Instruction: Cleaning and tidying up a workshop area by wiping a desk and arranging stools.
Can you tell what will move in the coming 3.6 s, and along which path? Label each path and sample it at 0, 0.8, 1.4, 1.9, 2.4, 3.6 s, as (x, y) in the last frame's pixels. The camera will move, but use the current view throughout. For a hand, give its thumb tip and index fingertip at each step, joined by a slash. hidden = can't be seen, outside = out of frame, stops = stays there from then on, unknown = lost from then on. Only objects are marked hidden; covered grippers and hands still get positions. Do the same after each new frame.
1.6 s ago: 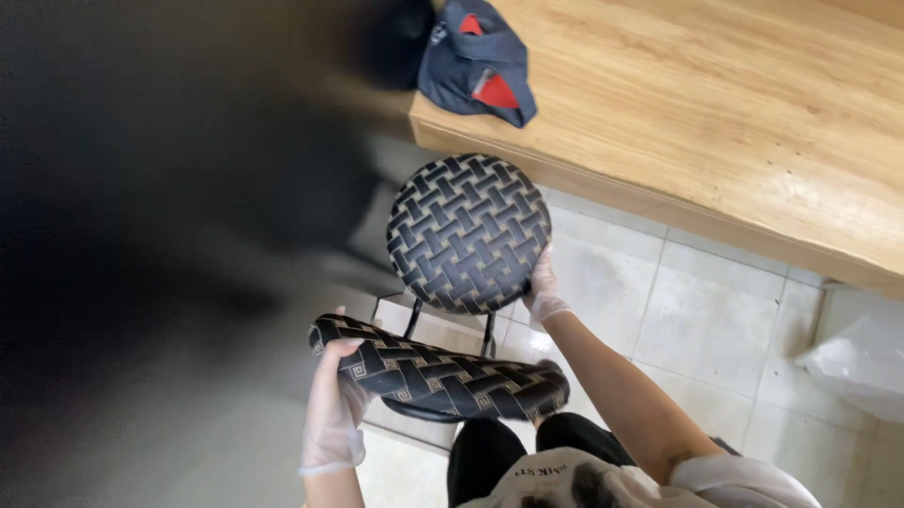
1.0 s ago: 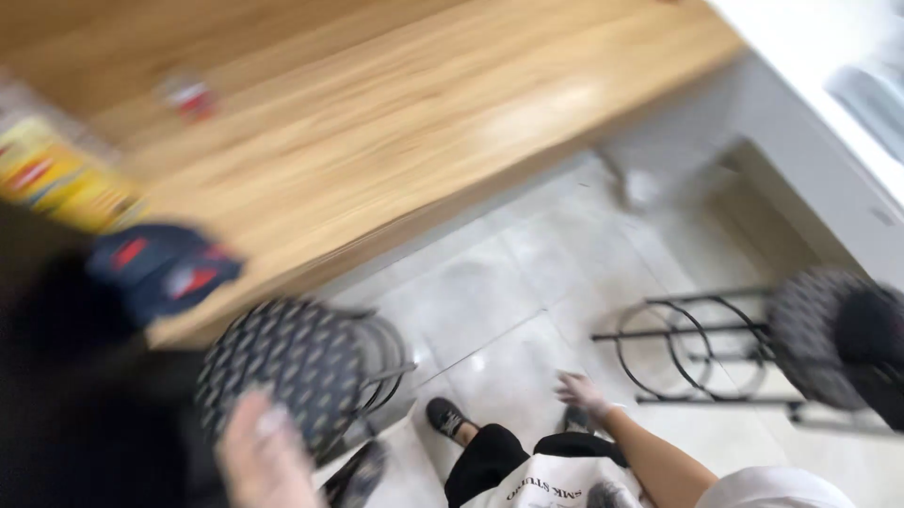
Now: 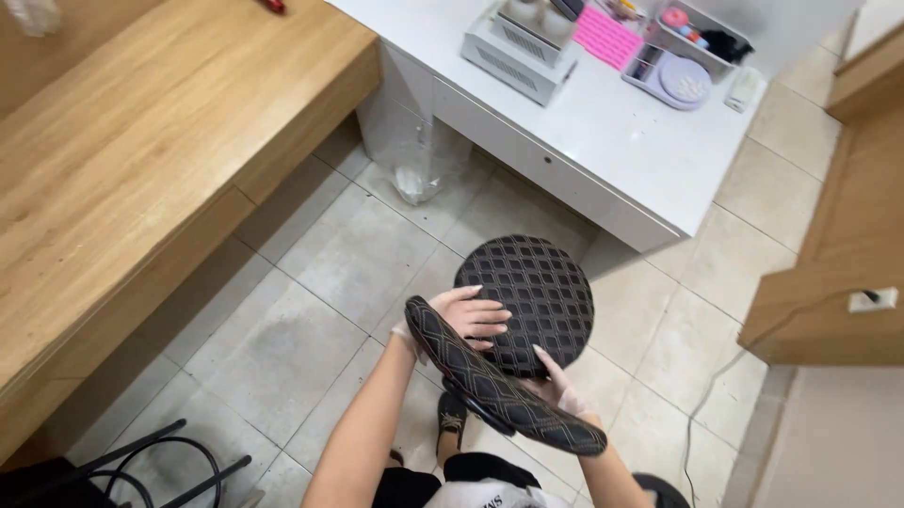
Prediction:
black stool with diamond pattern: (524, 303) (301, 312) (74, 422) (75, 416) (91, 421) (91, 421)
left hand: (472, 287)/(497, 302) (144, 413)/(166, 432) outside outside (265, 404)/(284, 386) outside
right hand: (545, 351)/(521, 359) (372, 299)/(357, 332) (137, 355)/(149, 403) (156, 354)/(197, 392) (370, 254)/(361, 267) (58, 165)/(51, 183)

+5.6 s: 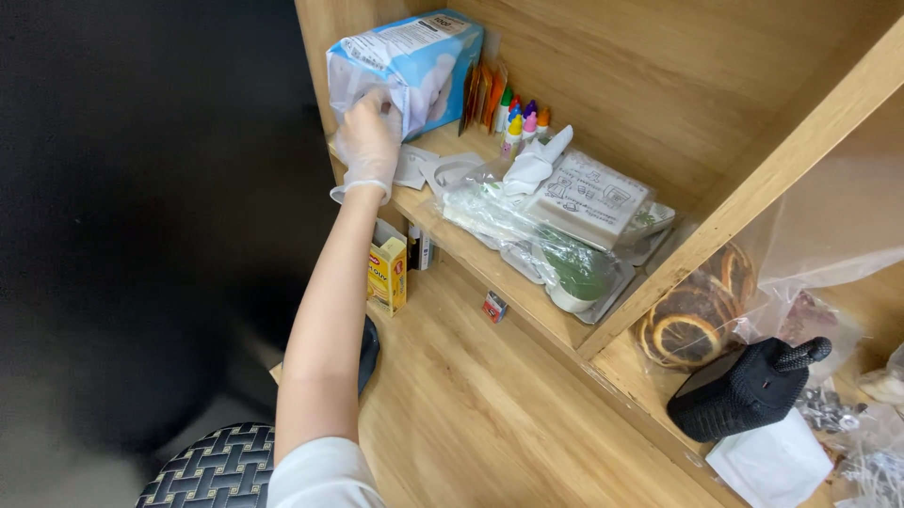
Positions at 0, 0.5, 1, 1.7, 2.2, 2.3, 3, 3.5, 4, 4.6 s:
white paper tissue: (391, 104) (372, 105) (391, 254) outside outside outside outside outside (540, 461) (466, 300)
left hand: (392, 108)/(392, 101) (361, 115)/(359, 112) (349, 284)/(364, 275) outside outside outside outside outside outside outside

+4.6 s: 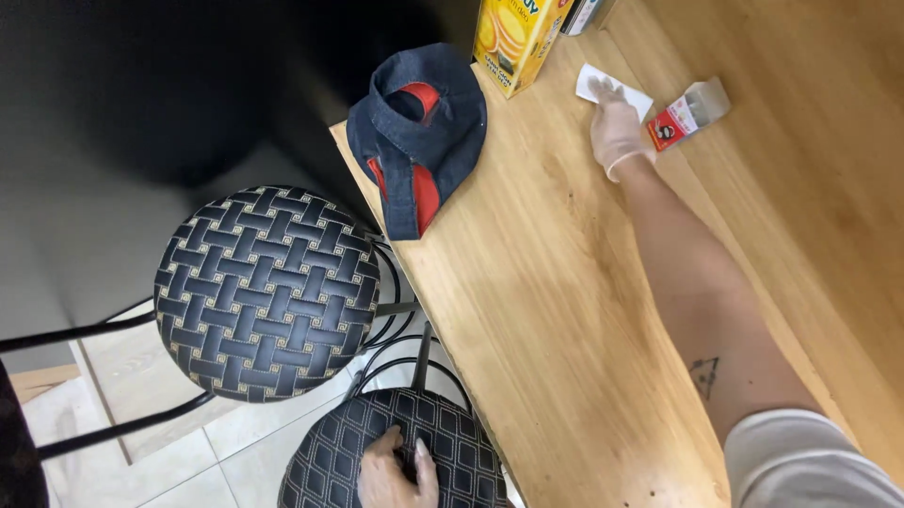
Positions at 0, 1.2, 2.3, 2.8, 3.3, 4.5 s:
white paper tissue: (612, 92) (631, 255) (756, 472) (708, 493) (792, 451) outside
left hand: (420, 443)/(393, 432) (419, 454)/(392, 441) (425, 456)/(399, 453) (418, 450)/(394, 444) (411, 446)/(387, 445) (428, 465)/(413, 465)
right hand: (605, 88)/(596, 72) (650, 270)/(637, 240) (774, 499)/(750, 439) outside/(677, 485) (783, 491)/(772, 449) outside

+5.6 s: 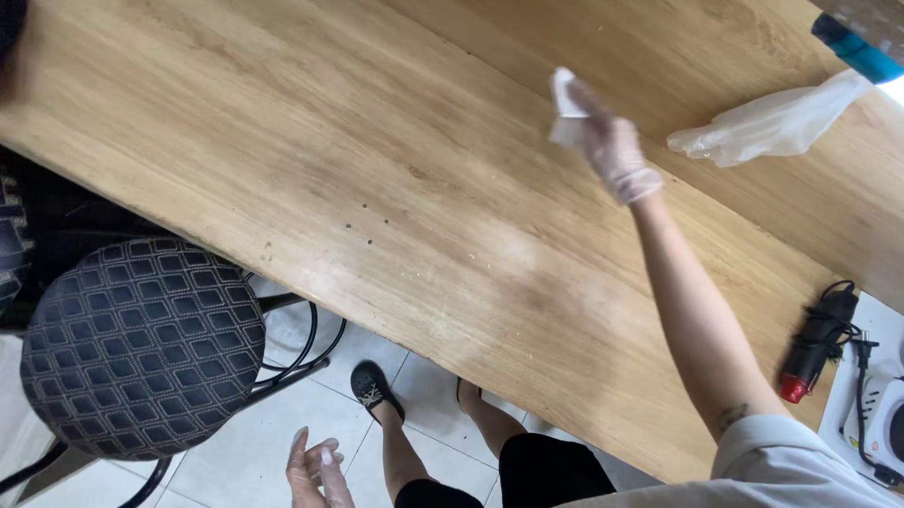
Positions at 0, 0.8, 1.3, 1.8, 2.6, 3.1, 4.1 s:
white paper tissue: (568, 109) (474, 245) (387, 184) (373, 238) (596, 390) (371, 277) (406, 246)
left hand: (325, 456)/(298, 437) (367, 433)/(355, 417) (373, 445)/(360, 423) (339, 432)/(334, 403) (384, 427)/(383, 393) (358, 437)/(342, 392) (371, 448)/(357, 402)
right hand: (573, 99)/(562, 89) (488, 246)/(463, 227) (405, 216)/(363, 188) (392, 255)/(364, 232) (576, 406)/(571, 369) (356, 304)/(351, 265) (393, 271)/(390, 229)

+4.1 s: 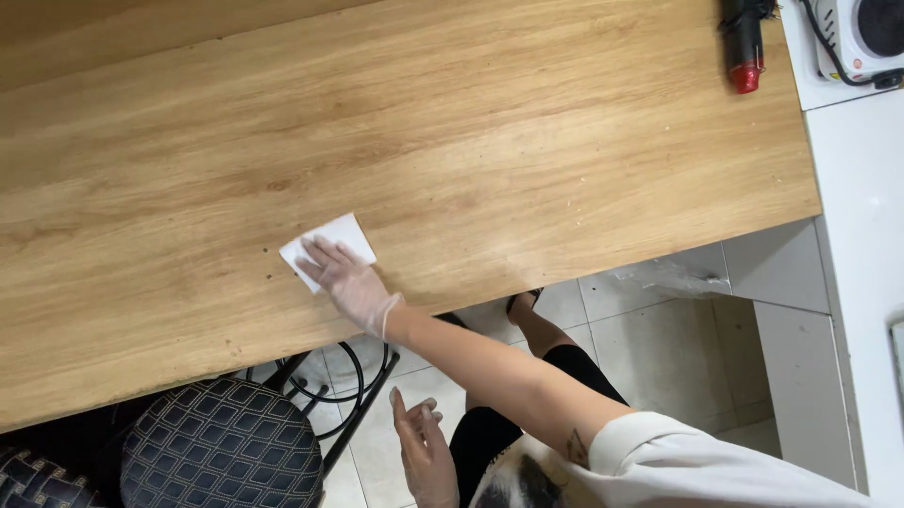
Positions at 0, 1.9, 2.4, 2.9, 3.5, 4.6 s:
white paper tissue: (326, 251) (472, 1) outside (639, 2) outside (501, 131)
black heat gun with red tip: (743, 37) (743, 37) outside (743, 12) stops
right hand: (335, 277)/(299, 250) (477, 31)/outside outside (625, 2)/outside outside (505, 158)/(471, 153)

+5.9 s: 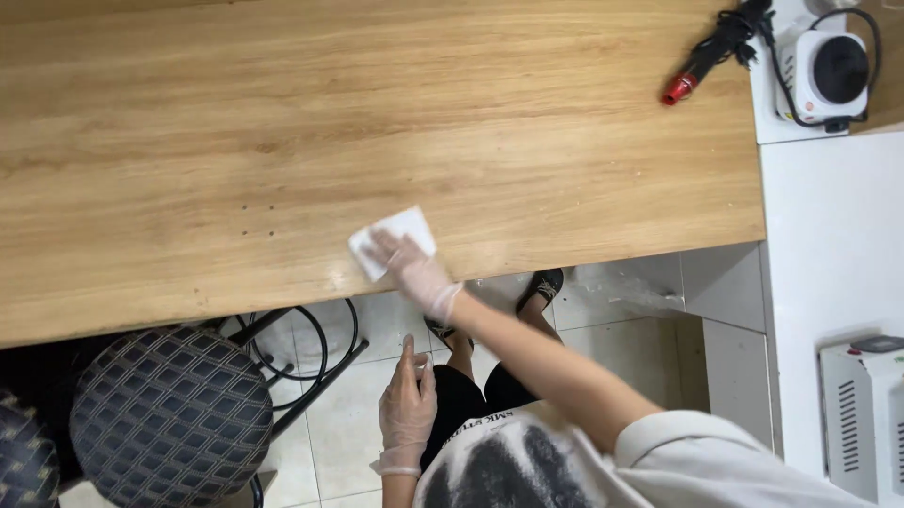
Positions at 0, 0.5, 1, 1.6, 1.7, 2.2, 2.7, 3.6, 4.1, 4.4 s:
white paper tissue: (391, 243) (522, 204) (782, 134) (638, 158) (698, 169) (700, 197) (761, 140) (822, 217) (746, 220) (654, 210)
left hand: (430, 368)/(409, 338) (465, 369)/(447, 337) (538, 354)/(513, 327) (574, 331)/(555, 297) (568, 330)/(549, 295) (540, 343)/(520, 310) (532, 331)/(513, 298) (559, 327)/(543, 291) (535, 347)/(518, 311) (546, 347)/(527, 316)
right hand: (403, 268)/(361, 245) (527, 232)/(496, 216) (789, 160)/(775, 125) (648, 182)/(638, 150) (700, 183)/(708, 151) (679, 192)/(683, 173) (763, 172)/(761, 136) (851, 224)/(844, 200) (735, 240)/(735, 204) (660, 235)/(661, 208)

